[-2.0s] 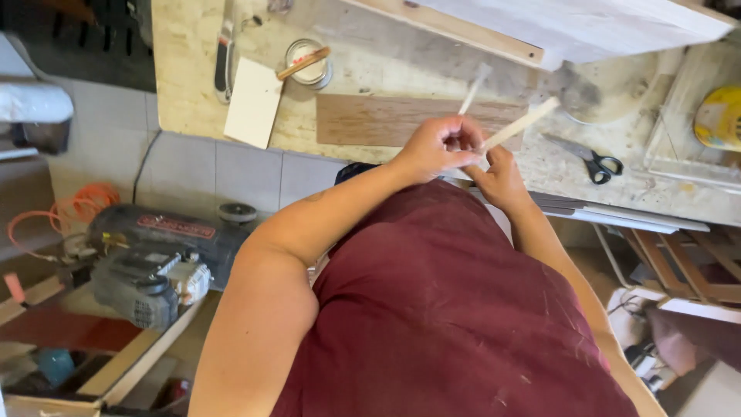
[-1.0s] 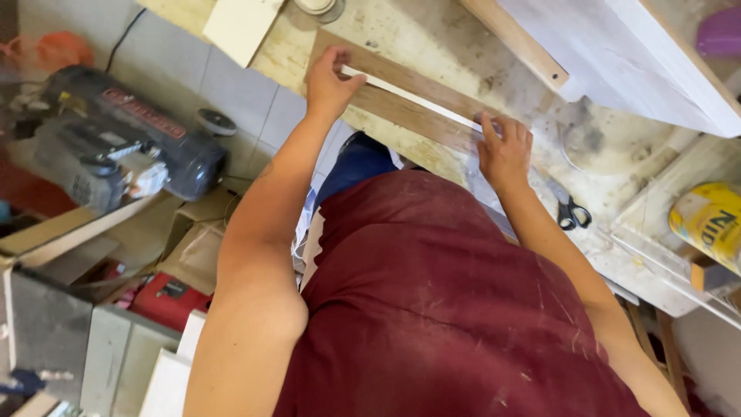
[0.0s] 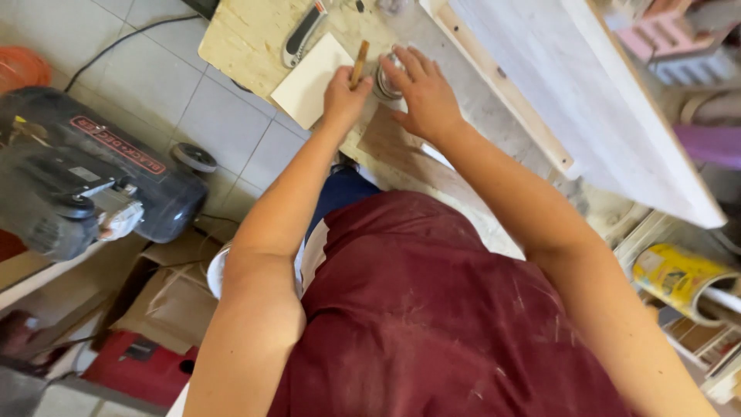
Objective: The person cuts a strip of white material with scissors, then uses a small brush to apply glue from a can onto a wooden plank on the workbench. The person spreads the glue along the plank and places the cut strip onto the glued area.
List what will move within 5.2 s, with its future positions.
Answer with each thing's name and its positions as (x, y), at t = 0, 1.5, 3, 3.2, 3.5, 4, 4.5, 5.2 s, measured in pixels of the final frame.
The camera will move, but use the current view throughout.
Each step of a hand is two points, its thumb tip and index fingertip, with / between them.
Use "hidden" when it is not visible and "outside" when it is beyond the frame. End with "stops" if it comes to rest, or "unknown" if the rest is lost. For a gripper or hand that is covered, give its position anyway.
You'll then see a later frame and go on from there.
white edge banding strip: (440, 158) (496, 188) (486, 192) (490, 189) (439, 154) (435, 153) (432, 150) (464, 170)
small glue brush: (359, 65) (389, 72) hidden hidden (401, 168) (385, 145) (389, 146) (426, 162)
round metal can lid: (390, 72) (439, 84) (439, 84) (439, 84) (439, 84) hidden hidden hidden
left hand: (369, 81)/(363, 82) (371, 75)/(375, 79) (367, 148)/(370, 146) (428, 164)/(434, 164) (393, 176)/(390, 173) (376, 154)/(378, 153) (376, 158)/(381, 159) (414, 169)/(416, 175)
right hand: (395, 117)/(386, 61) (449, 170)/(447, 158) (434, 189)/(430, 156) (430, 189)/(430, 151) (426, 189)/(424, 147) (425, 190)/(423, 147) (423, 190)/(422, 146) (442, 207)/(444, 177)

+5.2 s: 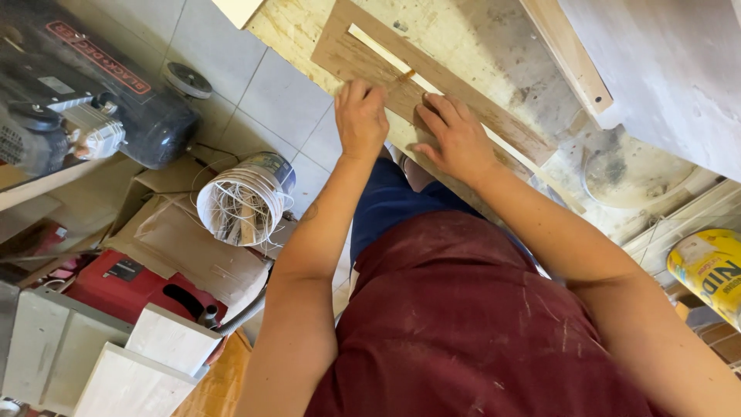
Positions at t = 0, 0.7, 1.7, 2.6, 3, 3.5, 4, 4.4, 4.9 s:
white edge banding strip: (442, 97) (442, 96) (443, 96) (467, 114) (469, 118) (468, 117) (467, 116) (473, 128) (455, 114)
small glue brush: (394, 83) (338, 45) (341, 40) (432, 111) (439, 115) (403, 94) (408, 95) hidden hidden
thin brown wooden plank: (426, 98) (426, 98) (426, 98) (426, 98) (426, 98) (426, 98) (426, 98) (420, 100) (398, 80)
left hand: (380, 93)/(383, 102) (323, 69)/(332, 65) (335, 61)/(336, 64) (418, 121)/(417, 124) (426, 121)/(426, 126) (393, 112)/(395, 113) (398, 111)/(398, 112) (319, 27)/(333, 19) unknown
right hand: (412, 147)/(418, 107) (414, 152)/(420, 108) (417, 153)/(418, 109) (456, 177)/(466, 142) (458, 180)/(466, 143) (459, 181)/(466, 145) (477, 171)/(478, 140) (483, 174)/(486, 140) (459, 161)/(460, 125)

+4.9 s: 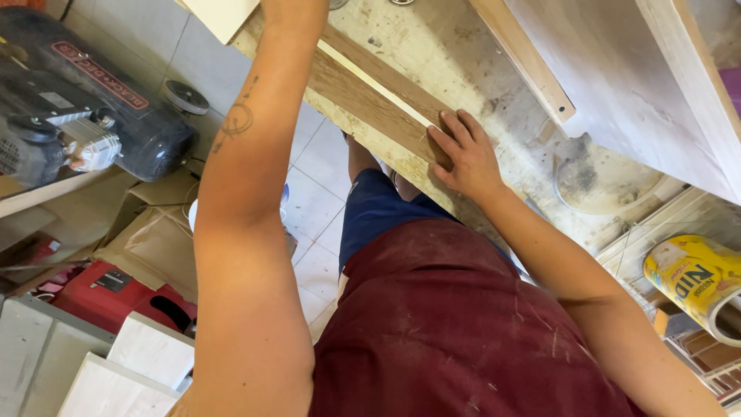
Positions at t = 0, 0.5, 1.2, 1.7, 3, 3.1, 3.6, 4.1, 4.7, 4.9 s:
white edge banding strip: (424, 120) (410, 109) (418, 110) (420, 113) (413, 109) (413, 108) (413, 109) (410, 105) (405, 96) (404, 99)
small glue brush: hidden hidden (364, 103) (374, 102) (424, 141) (427, 141) (428, 143) (448, 154) (454, 154) (437, 144)
right hand: (430, 166)/(429, 130) (425, 158)/(423, 121) (431, 163)/(435, 130) (432, 164)/(436, 130) (454, 175)/(461, 147) (454, 175)/(462, 148) (454, 175)/(463, 148) (468, 173)/(477, 158) stops

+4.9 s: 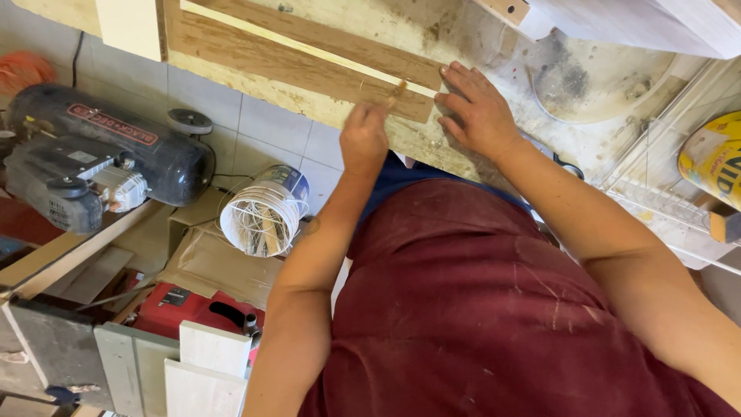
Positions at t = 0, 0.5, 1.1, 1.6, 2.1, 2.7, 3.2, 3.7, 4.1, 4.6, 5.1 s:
white edge banding strip: (342, 60) (341, 61) (339, 61) (338, 62) (342, 62) (346, 61) (337, 93) (420, 198) (404, 86) (421, 111) (401, 98)
small glue brush: (393, 97) (376, 93) (408, 101) (385, 98) (291, 64) (271, 63) (420, 104) (308, 180) (303, 93) (283, 55) outside
left hand: (379, 112)/(389, 98) (371, 101)/(370, 110) (397, 109)/(397, 114) (372, 104)/(376, 104) (288, 80)/(295, 85) (264, 84)/(263, 72) (424, 106)/(428, 105) (394, 135)/(366, 196) (345, 83)/(336, 94) (300, 55)/(295, 75) outside
right hand: (440, 118)/(439, 98) (441, 118)/(440, 100) (441, 118)/(440, 100) (441, 118)/(440, 101) (442, 118)/(441, 99) (460, 106)/(456, 99) (443, 117)/(465, 109) (407, 159)/(438, 92) (434, 93)/(433, 85) (364, 110)/(341, 74) (339, 83)/(331, 70)

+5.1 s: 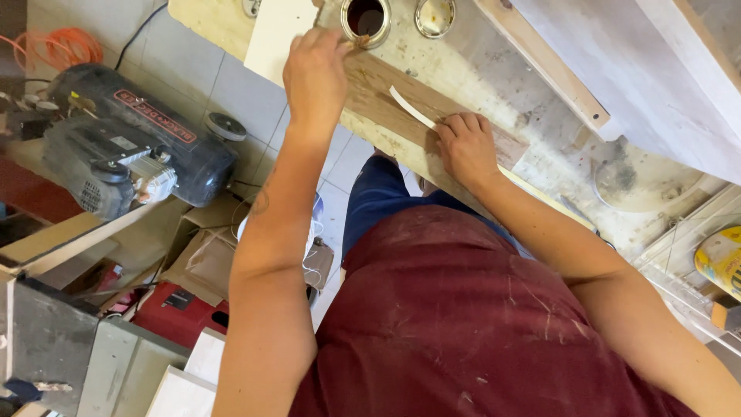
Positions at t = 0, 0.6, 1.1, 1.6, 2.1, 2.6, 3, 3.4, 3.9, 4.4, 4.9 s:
white edge banding strip: (492, 162) (494, 166) (491, 165) (419, 119) (414, 117) (416, 120) (447, 138) stops
small glue brush: (351, 45) hidden hidden (376, 131) (366, 110) (380, 121) (400, 127) (414, 135) (376, 110) (376, 111) (424, 138)
left hand: (340, 43)/(341, 44) (344, 5)/(327, 6) (35, 83)/(79, 94) (366, 138)/(367, 137) (356, 121)/(357, 117) (360, 135)/(373, 129) (384, 135)/(390, 135) (399, 141)/(406, 142) (355, 133)/(368, 128) (363, 121)/(372, 117) (413, 143)/(417, 146)
right hand: (439, 139)/(436, 128) (440, 134)/(428, 126) (442, 138)/(418, 121) (443, 132)/(420, 121) (445, 133)/(420, 121) (452, 137)/(428, 126) (469, 151)/(450, 142) (470, 157)/(452, 144) (470, 156)/(452, 143) (468, 153)/(451, 143) (464, 155)/(451, 145)

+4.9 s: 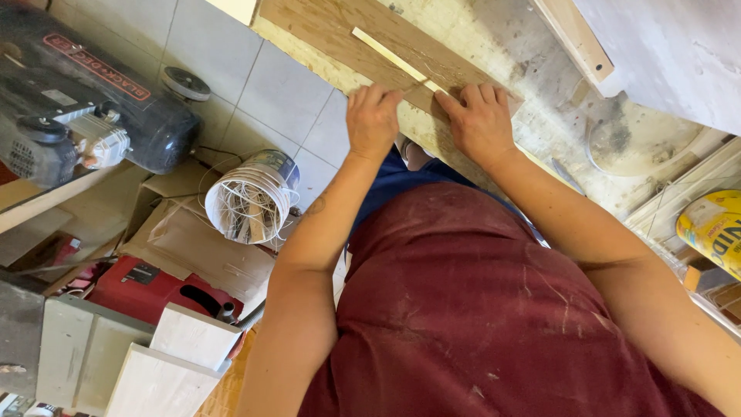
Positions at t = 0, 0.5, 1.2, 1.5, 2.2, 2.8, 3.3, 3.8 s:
white edge banding strip: (438, 89) (437, 90) (438, 89) (437, 90) (438, 91) (468, 98) (558, 101) (493, 59)
small glue brush: (409, 89) (404, 93) (405, 86) (363, 57) (348, 59) (349, 66) (351, 78) (356, 85)
left hand: (395, 95)/(400, 98) (392, 100)/(393, 105) (389, 96)/(397, 95) (347, 76)/(356, 73) (334, 79)/(343, 71) (337, 83)/(341, 78) (340, 97)/(344, 91) (347, 102)/(349, 96)
right hand: (453, 110)/(439, 97) (453, 108)/(439, 97) (458, 110)/(440, 95) (456, 110)/(440, 96) (457, 110)/(441, 97) (469, 95)/(449, 87) (516, 69)/(493, 53) (510, 67)/(500, 66)

